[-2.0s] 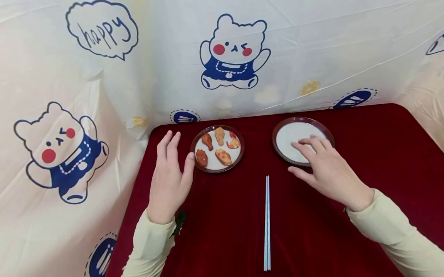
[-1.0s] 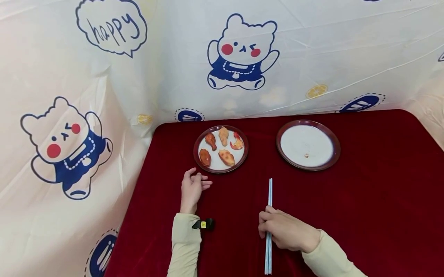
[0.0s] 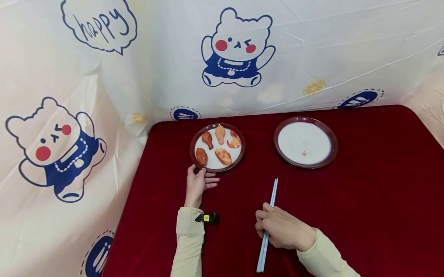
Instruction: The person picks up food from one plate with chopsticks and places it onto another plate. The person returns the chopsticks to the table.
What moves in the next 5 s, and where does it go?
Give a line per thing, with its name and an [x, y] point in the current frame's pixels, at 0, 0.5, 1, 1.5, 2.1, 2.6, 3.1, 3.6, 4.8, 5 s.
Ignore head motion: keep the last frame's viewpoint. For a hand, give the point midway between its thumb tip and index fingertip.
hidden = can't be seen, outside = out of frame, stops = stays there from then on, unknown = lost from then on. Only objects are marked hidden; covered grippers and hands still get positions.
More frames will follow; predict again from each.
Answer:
pair of light blue chopsticks: [268, 225] [269, 228] [258, 215] [272, 194] [273, 190] [271, 195] [281, 198] [281, 197] [289, 189] [287, 177]
right hand: [261, 236] [263, 239] [245, 221] [263, 200] [265, 192] [261, 198] [265, 201] [267, 203] [266, 193] [263, 178]

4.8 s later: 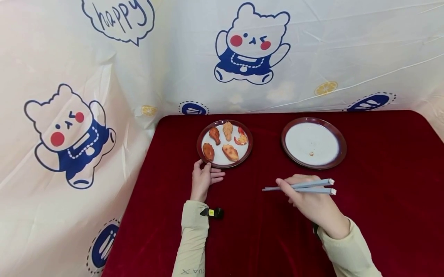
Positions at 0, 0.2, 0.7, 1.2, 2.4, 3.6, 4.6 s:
pair of light blue chopsticks: [300, 188] [298, 175] [281, 146] [269, 139] [257, 136] [265, 138] [273, 138]
right hand: [275, 191] [272, 175] [259, 141] [250, 133] [241, 136] [249, 135] [255, 134]

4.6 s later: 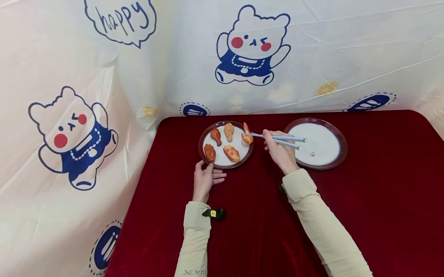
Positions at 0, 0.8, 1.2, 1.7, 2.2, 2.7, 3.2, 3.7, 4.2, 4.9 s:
pair of light blue chopsticks: [274, 138] [306, 136] [324, 136] [332, 137] [330, 139] [325, 138] [324, 137] [328, 136] stops
red-tailed shrimp: [248, 136] [273, 130] [289, 129] [298, 131] stops
right hand: [256, 134] [287, 130] [303, 128] [312, 128] [311, 133] [308, 133] [307, 132] [310, 130] stops

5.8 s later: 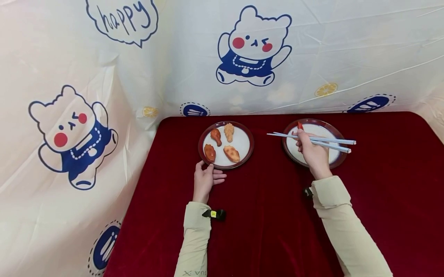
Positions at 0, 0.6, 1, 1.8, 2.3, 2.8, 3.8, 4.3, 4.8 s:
pair of light blue chopsticks: [310, 140] [283, 147] [272, 149] [262, 150] [248, 149] [247, 150] [264, 151] [268, 152] [270, 153]
right hand: [290, 133] [264, 141] [255, 144] [247, 146] [232, 148] [231, 150] [247, 146] [253, 146] [253, 147]

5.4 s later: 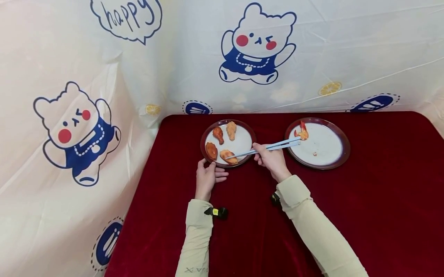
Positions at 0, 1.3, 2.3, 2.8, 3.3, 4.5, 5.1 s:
pair of light blue chopsticks: [263, 150] [267, 152] [276, 151] [280, 150] [292, 148] [339, 148] [366, 154]
golden grilled chicken wing: [228, 157] [229, 155] [234, 150] [238, 146] [247, 141] [291, 130] [316, 130]
right hand: [247, 147] [251, 147] [260, 146] [265, 144] [277, 141] [324, 137] [350, 141]

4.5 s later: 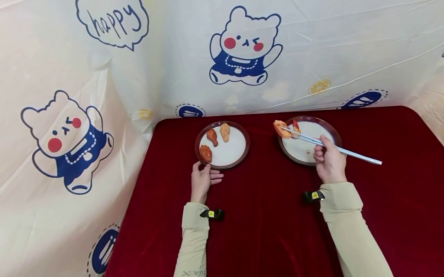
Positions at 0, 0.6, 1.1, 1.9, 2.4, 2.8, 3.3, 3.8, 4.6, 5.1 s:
pair of light blue chopsticks: [330, 145] [356, 150] [361, 150] [356, 145] [355, 146] [351, 143] [337, 141] [339, 141] [335, 139] [307, 141]
golden grilled chicken wing: [282, 129] [307, 128] [313, 130] [310, 133] stops
right hand: [314, 135] [340, 138] [346, 140] [345, 136] [341, 135] [328, 132] [319, 136] [320, 135] [316, 130] [287, 135]

